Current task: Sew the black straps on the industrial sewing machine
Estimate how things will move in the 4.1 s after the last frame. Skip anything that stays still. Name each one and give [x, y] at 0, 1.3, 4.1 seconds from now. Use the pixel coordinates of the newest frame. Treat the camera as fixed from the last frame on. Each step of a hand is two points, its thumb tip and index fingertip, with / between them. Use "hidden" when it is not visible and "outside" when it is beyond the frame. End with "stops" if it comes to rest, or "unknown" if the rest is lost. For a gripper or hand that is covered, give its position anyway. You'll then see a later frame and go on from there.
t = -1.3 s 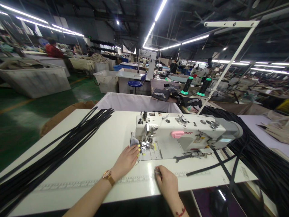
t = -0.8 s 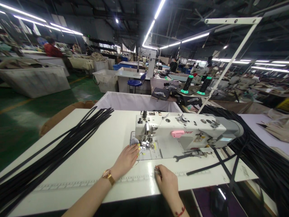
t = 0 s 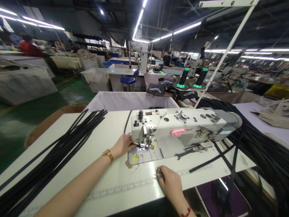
short black strap: [127, 121] [127, 121] [142, 177]
left hand: [136, 145]/[136, 144] [134, 151]/[134, 154] [137, 162]/[141, 155]
right hand: [162, 173]/[160, 174] [161, 172]/[160, 174] [164, 198]/[166, 194]

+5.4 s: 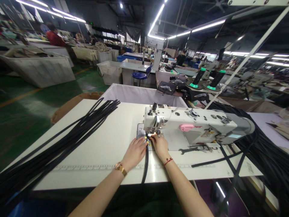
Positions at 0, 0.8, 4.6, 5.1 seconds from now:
left hand: [144, 148]/[149, 143] [156, 126]/[157, 128] [154, 133]/[150, 136] [159, 151]/[161, 149]
right hand: [153, 138]/[152, 137] [166, 162]/[164, 158] unknown

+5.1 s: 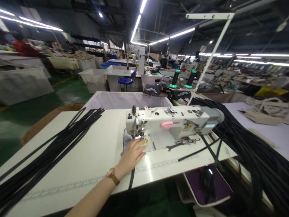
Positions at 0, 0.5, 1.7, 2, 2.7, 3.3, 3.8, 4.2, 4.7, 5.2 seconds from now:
small metal hand tool: hidden hidden [156, 158] [155, 157] [155, 157] [155, 155] [143, 139] [142, 137] hidden hidden
left hand: [143, 152]/[145, 150] [145, 161]/[143, 164] [128, 139]/[127, 141] [129, 138]/[130, 140] [129, 138]/[130, 140] [131, 137]/[133, 138] [132, 137]/[132, 139] [132, 137]/[132, 139] [132, 136]/[131, 139] [132, 137]/[129, 140]

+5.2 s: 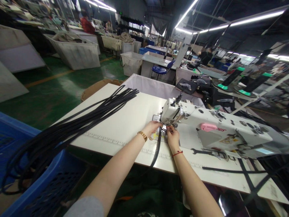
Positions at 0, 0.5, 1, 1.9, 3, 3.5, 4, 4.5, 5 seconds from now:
small metal hand tool: hidden hidden hidden hidden [176, 143] [176, 142] [167, 135] [169, 134] [170, 133]
right hand: [168, 127]/[166, 128] [167, 127]/[166, 128] [166, 127]/[165, 127] [165, 127]/[165, 128] [170, 140]/[169, 140] [170, 138]/[168, 140] [167, 135]/[162, 129] [167, 133]/[164, 128] [170, 132]/[167, 130]

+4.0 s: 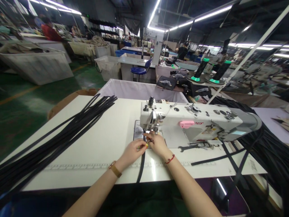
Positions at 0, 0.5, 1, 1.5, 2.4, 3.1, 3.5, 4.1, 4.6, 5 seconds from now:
small metal hand tool: [150, 140] [152, 138] [153, 137] [154, 137] [153, 137] [152, 136] [152, 137] [153, 139] [153, 140] [159, 142]
left hand: [146, 145]/[147, 147] [145, 135]/[145, 137] [142, 133]/[143, 134] [142, 132]/[143, 134] [143, 132]/[143, 134] [143, 132]/[143, 134] [143, 132]/[143, 134] [144, 133]/[144, 134] [141, 132]/[143, 132] [144, 143]/[143, 136]
right hand: [150, 140]/[144, 135] [150, 137]/[147, 132] [153, 136]/[151, 134] [154, 135]/[152, 136] [152, 135]/[152, 135] [151, 135]/[151, 135] [149, 134]/[149, 133] [148, 135]/[148, 134] [150, 140]/[149, 140] [156, 141]/[155, 141]

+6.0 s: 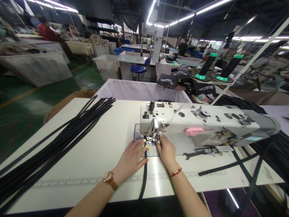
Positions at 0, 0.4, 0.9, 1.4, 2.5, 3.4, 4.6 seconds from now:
left hand: [146, 158]/[148, 148] [142, 165]/[149, 153] [146, 155]/[148, 150] [147, 157]/[149, 151] [148, 158]/[148, 151] [148, 158]/[148, 151] [147, 154]/[150, 146]

